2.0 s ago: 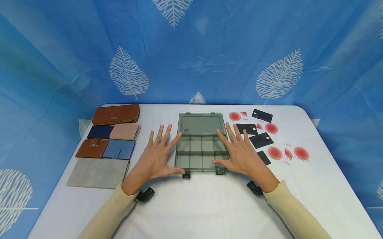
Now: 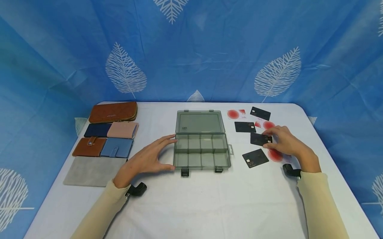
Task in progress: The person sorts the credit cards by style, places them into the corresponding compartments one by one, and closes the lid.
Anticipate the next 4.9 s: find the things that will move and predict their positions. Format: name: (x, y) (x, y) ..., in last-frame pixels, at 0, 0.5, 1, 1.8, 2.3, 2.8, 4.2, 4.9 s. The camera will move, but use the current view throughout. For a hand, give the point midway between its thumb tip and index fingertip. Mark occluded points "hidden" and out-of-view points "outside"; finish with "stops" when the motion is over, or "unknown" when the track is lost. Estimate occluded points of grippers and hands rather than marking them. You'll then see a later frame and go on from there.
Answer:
black credit card: (261, 139) (263, 141) (247, 129) (200, 138) (190, 144) (188, 144) stops
right hand: (266, 141) (271, 138) (256, 124) (206, 134) (196, 141) (194, 142) (226, 124) (249, 125)

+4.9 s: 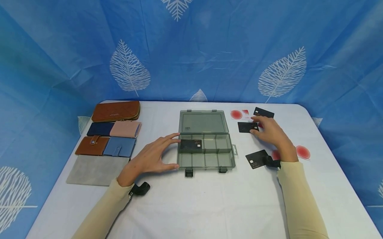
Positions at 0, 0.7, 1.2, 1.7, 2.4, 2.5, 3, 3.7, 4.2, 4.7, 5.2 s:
black credit card: (248, 127) (249, 128) (249, 128) (245, 125) (217, 128) (213, 130) (197, 142) (191, 143) stops
right hand: (253, 125) (254, 130) (254, 130) (254, 122) (224, 125) (220, 127) (202, 139) (197, 142) (197, 146) (200, 143) (230, 121)

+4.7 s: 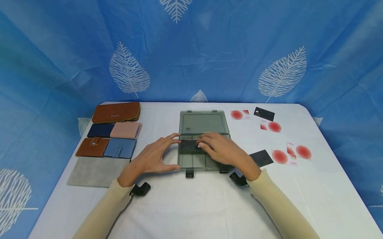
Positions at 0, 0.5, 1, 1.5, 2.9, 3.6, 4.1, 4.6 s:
black credit card: (264, 114) (264, 114) (264, 114) (264, 114) (258, 113) (226, 126) (207, 137) (197, 143)
right hand: (201, 144) (231, 121) (258, 114) (270, 114) (267, 109) (233, 122) (212, 134) (202, 141)

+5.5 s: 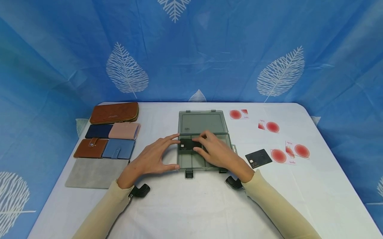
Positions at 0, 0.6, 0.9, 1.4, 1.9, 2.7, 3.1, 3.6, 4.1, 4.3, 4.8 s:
red and white card: (269, 126) (269, 126) (269, 126) (269, 126) (269, 126) (269, 126) (264, 125) (250, 118) (222, 129) (211, 139) (193, 158)
right hand: (195, 146) (195, 149) (198, 147) (238, 123) (267, 120) (276, 128) (272, 122) (259, 115) (230, 125) (218, 134) (200, 153)

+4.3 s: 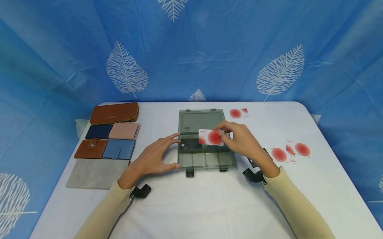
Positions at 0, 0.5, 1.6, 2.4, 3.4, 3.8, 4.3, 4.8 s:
red and white card: (211, 137) (193, 157) (191, 159) stops
red and white card: (239, 113) (239, 113) (239, 113) (239, 113) (239, 113) (242, 115) (240, 117) (220, 127)
right hand: (218, 133) (200, 152) (196, 158) (211, 138) (245, 114) (248, 117) (248, 114) (230, 125)

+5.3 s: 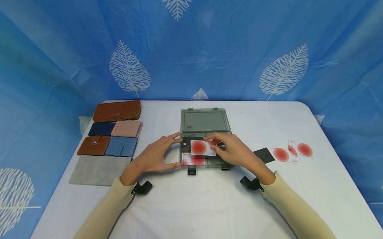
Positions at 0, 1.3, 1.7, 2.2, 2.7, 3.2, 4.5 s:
red and white card: (203, 148) (193, 159) stops
red and white card: (300, 149) (300, 149) (300, 149) (300, 149) (300, 149) (300, 149) (295, 142)
right hand: (209, 145) (200, 158) (200, 159) (221, 148) (274, 141) (302, 147) (305, 137)

